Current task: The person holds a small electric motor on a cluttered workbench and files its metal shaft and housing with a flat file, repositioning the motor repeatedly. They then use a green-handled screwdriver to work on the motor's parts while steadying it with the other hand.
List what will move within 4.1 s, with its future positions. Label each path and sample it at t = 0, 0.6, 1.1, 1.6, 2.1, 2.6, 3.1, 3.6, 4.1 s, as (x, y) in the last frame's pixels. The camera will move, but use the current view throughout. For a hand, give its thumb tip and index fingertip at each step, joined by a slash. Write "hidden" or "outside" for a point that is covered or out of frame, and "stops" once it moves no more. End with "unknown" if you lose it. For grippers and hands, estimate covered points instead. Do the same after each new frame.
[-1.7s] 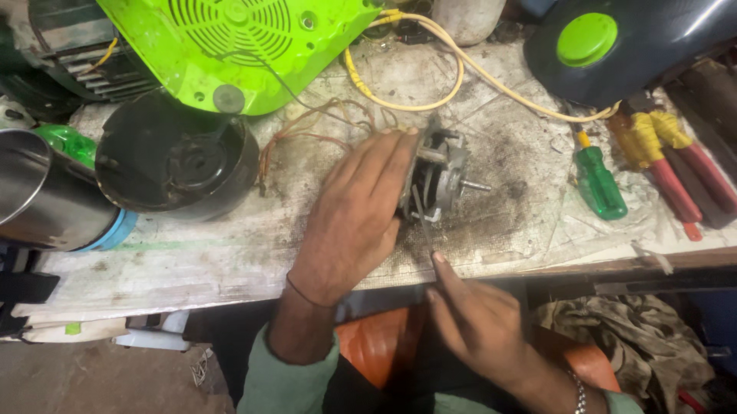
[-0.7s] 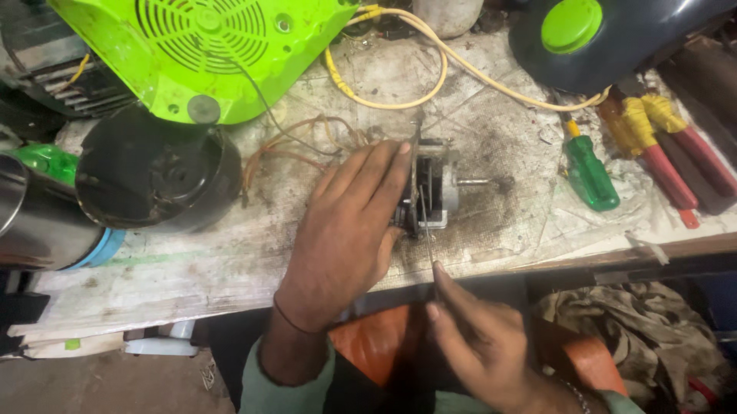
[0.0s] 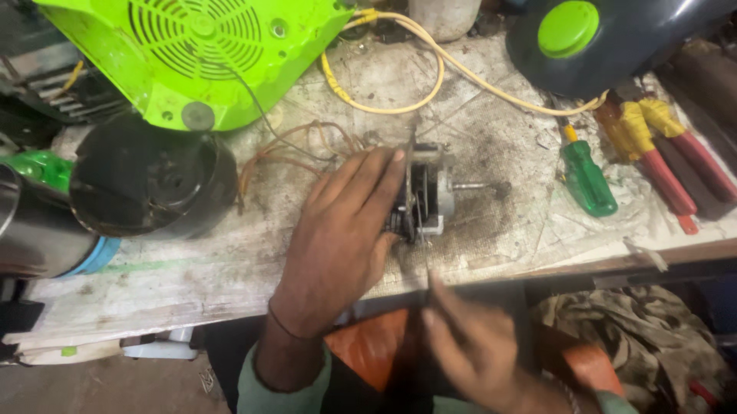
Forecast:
small electric motor with wires: (417, 192) (411, 193) (409, 195) (375, 226) (373, 254) (375, 253) (373, 218) (387, 211) (390, 207)
flat file with black and yellow handle: (428, 265) (421, 269) (433, 281) (467, 265) (453, 273) (452, 262) (504, 199) (501, 149) (501, 149)
green-handled screwdriver: (575, 149) (575, 149) (575, 149) (575, 149) (575, 149) (575, 149) (575, 149) (576, 151) (585, 218)
left hand: (393, 233)/(398, 146) (379, 237)/(390, 155) (390, 243)/(381, 150) (362, 305)/(355, 173) (369, 313)/(376, 193) (394, 309)/(387, 197) (378, 268)/(358, 162) (392, 256)/(369, 150) (402, 262)/(377, 128)
right hand: (432, 315)/(439, 276) (424, 320)/(431, 281) (435, 326)/(445, 291) (459, 308)/(472, 269) (451, 309)/(461, 273) (455, 303)/(462, 264) (520, 236)/(531, 221) (574, 184)/(597, 154) (649, 250)/(627, 214)

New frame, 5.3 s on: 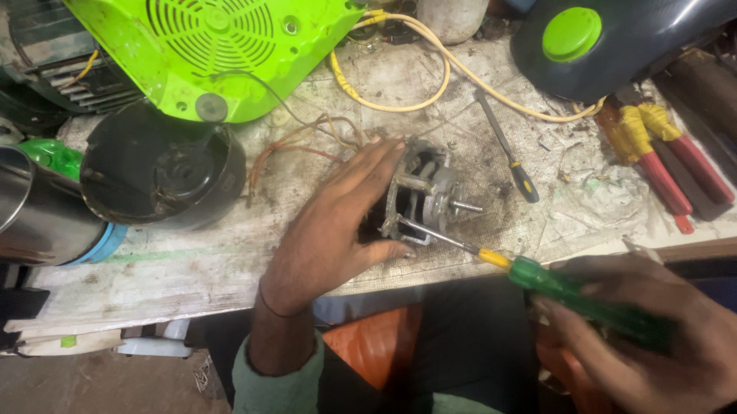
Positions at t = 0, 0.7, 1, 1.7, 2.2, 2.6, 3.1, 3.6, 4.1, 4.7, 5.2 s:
small electric motor with wires: (411, 195) (417, 195) (415, 198) (415, 199) (392, 197) (392, 197) (392, 197) (392, 197) (410, 202) (407, 198) (414, 196)
green-handled screwdriver: (522, 270) (524, 268) (515, 281) (518, 279) (499, 291) (491, 295) (483, 294) (492, 294) (513, 274) (525, 258) (513, 248)
left hand: (409, 258)/(399, 143) (413, 258)/(404, 141) (413, 260)/(402, 144) (413, 259)/(403, 143) (378, 291)/(383, 214) (438, 347)/(466, 261) (431, 364)/(471, 265) (417, 359)/(463, 238) (421, 262)/(422, 140) (436, 255)/(417, 125) (433, 252)/(418, 129)
right hand: (549, 307)/(601, 272) (703, 348)/(672, 330) (692, 381)/(667, 350) (650, 362)/(628, 363) (586, 377)/(586, 381) (600, 388)/(591, 387) (596, 397)/(580, 390) (626, 365)/(601, 367) (640, 312)/(612, 320) (527, 266)/(533, 270) (565, 287)/(515, 235)

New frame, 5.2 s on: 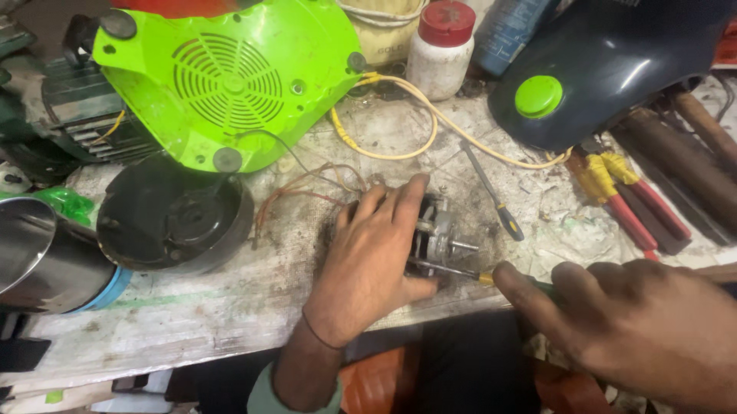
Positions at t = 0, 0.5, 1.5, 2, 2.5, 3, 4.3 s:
green-handled screwdriver: (506, 283) (521, 276) (515, 289) (509, 285) stops
left hand: (430, 289)/(412, 174) (435, 290)/(406, 168) (439, 294)/(403, 164) (403, 285)/(400, 232) (413, 270)/(413, 241) (404, 282)/(404, 249) (409, 279)/(408, 243)
right hand: (556, 319)/(506, 270) (552, 300)/(556, 274) (568, 328)/(577, 291) (563, 320)/(567, 293) (568, 319)/(574, 290) (558, 326)/(563, 295) (563, 322)/(567, 290)

